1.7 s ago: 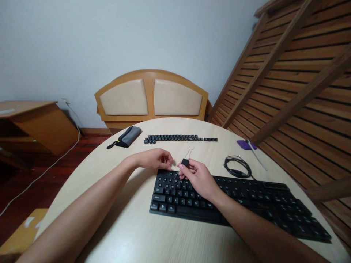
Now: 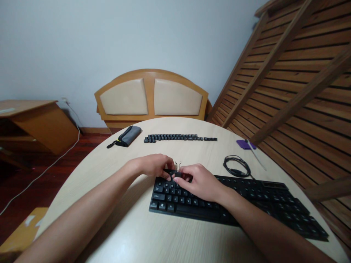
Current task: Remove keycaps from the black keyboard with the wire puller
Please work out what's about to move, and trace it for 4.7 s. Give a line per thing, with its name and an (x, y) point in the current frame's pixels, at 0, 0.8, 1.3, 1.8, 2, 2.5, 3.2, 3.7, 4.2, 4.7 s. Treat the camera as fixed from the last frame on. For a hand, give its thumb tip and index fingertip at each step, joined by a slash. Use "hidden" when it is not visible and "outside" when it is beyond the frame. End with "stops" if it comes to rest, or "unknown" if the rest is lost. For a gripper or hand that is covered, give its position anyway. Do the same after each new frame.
wire keycap puller: (178, 174) (187, 162) (194, 155) (195, 153) (195, 153) (194, 154) stops
black keycap: hidden hidden (182, 167) (183, 163) (184, 164) (183, 165) (166, 140) (157, 141) stops
left hand: (170, 180)/(174, 174) (169, 180)/(174, 173) (182, 172)/(181, 169) (182, 167)/(184, 161) (183, 167)/(185, 162) (184, 168)/(187, 166) (168, 141)/(168, 138) (158, 142)/(159, 140) stops
right hand: (176, 179)/(178, 184) (180, 165)/(180, 172) (186, 156)/(184, 162) (187, 154)/(185, 160) (188, 154)/(186, 160) (186, 156)/(185, 160) (184, 156)/(183, 161) stops

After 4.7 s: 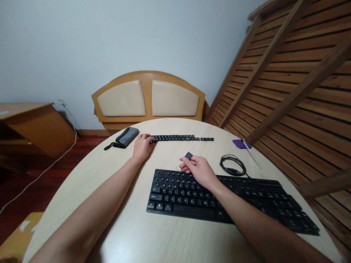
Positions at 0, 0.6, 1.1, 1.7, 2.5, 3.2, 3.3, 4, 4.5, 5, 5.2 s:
wire keycap puller: (189, 156) (189, 158) (185, 166) (184, 168) (180, 175) (185, 170) (186, 168) (194, 155) stops
left hand: (154, 143)/(156, 140) (175, 171)/(177, 168) (171, 180)/(174, 175) (171, 180)/(174, 175) (171, 180)/(175, 174) (171, 181)/(175, 174) (171, 180)/(175, 174) (181, 170)/(181, 168) (181, 166)/(183, 161) (182, 168)/(187, 166) (182, 168)/(186, 166)
right hand: (182, 158)/(180, 163) (183, 157)/(181, 162) (178, 166)/(178, 172) (178, 169)/(179, 176) (177, 178)/(177, 181) (179, 176)/(182, 182) (180, 174)/(181, 180) (185, 156)/(183, 159) stops

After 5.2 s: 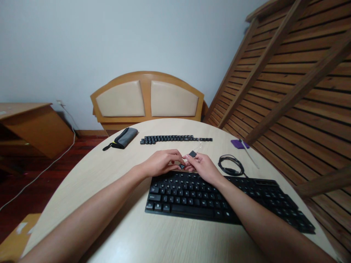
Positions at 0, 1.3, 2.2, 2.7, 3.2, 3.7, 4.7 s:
black keycap: (182, 167) (157, 143) stops
left hand: (180, 168)/(185, 167) (158, 143)/(159, 141) (160, 145)/(161, 144) (160, 144)/(162, 143) (158, 143)/(159, 142) (157, 143)/(159, 141) (178, 181)/(180, 176)
right hand: (184, 156)/(182, 159) (184, 156)/(182, 161) (184, 157)/(182, 161) (184, 157)/(182, 161) (183, 157)/(182, 161) (184, 157)/(182, 162) (180, 164)/(183, 172)

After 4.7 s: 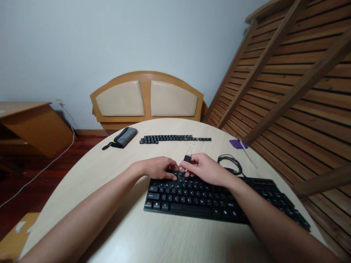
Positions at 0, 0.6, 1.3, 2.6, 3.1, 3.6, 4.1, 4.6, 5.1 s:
wire keycap puller: (188, 159) (181, 165) (176, 172) (191, 153) stops
black keyboard: (222, 199) (212, 196) stops
black keycap: hidden hidden hidden (178, 165) (180, 161) (181, 162) (164, 139) (158, 143) (158, 142)
left hand: (177, 180)/(178, 175) (168, 177)/(172, 174) (168, 177)/(172, 175) (178, 167)/(178, 166) (179, 162)/(181, 160) (181, 163)/(184, 163) (166, 140)/(168, 138) (161, 144)/(161, 141) (160, 144)/(161, 141)
right hand: (179, 164)/(181, 171) (175, 170)/(176, 177) (172, 177)/(179, 185) (182, 153)/(179, 158) (184, 151)/(181, 159) (185, 151)/(181, 158) (184, 152)/(181, 158) (183, 153)/(180, 160) (183, 153)/(179, 160)

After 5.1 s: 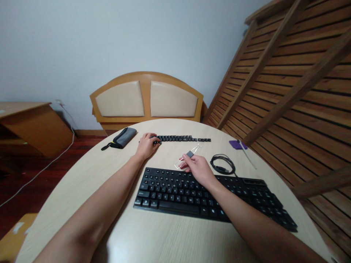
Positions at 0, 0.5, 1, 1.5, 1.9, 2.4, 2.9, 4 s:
wire keycap puller: (190, 154) (190, 154) (188, 154) (183, 157) (180, 165) (181, 165) (178, 169) (180, 169)
left hand: (159, 144)/(160, 141) (159, 144)/(160, 141) (169, 142)/(169, 143) (174, 173)/(177, 166) (169, 172)/(172, 172) (170, 172)/(173, 172) (169, 172)/(172, 172) (176, 188)/(172, 181)
right hand: (182, 154)/(179, 161) (181, 153)/(178, 161) (181, 154)/(177, 161) (177, 160)/(178, 169) (174, 168)/(173, 176) (173, 168)/(173, 174) (172, 172)/(173, 180) (174, 172)/(173, 180)

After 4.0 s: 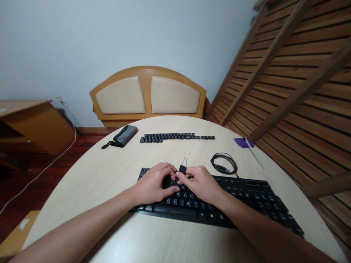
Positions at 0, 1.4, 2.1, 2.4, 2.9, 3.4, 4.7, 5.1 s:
wire keycap puller: (183, 169) (187, 163) (187, 162) (187, 163) (187, 163) (187, 163) (182, 167) (178, 164)
black keycap: hidden (178, 180) (166, 141) stops
left hand: (179, 189)/(175, 182) (178, 181)/(182, 179) (166, 143)/(168, 140) (164, 142)/(166, 140) (164, 142)/(165, 139) (164, 142)/(165, 139) (185, 173)/(187, 164) (180, 167)/(179, 169)
right hand: (176, 173)/(176, 180) (178, 167)/(178, 176) (179, 166)/(179, 175) (178, 166)/(178, 176) (179, 167)/(179, 177) (178, 166)/(178, 176) (185, 176)/(181, 183) (184, 174)/(181, 180)

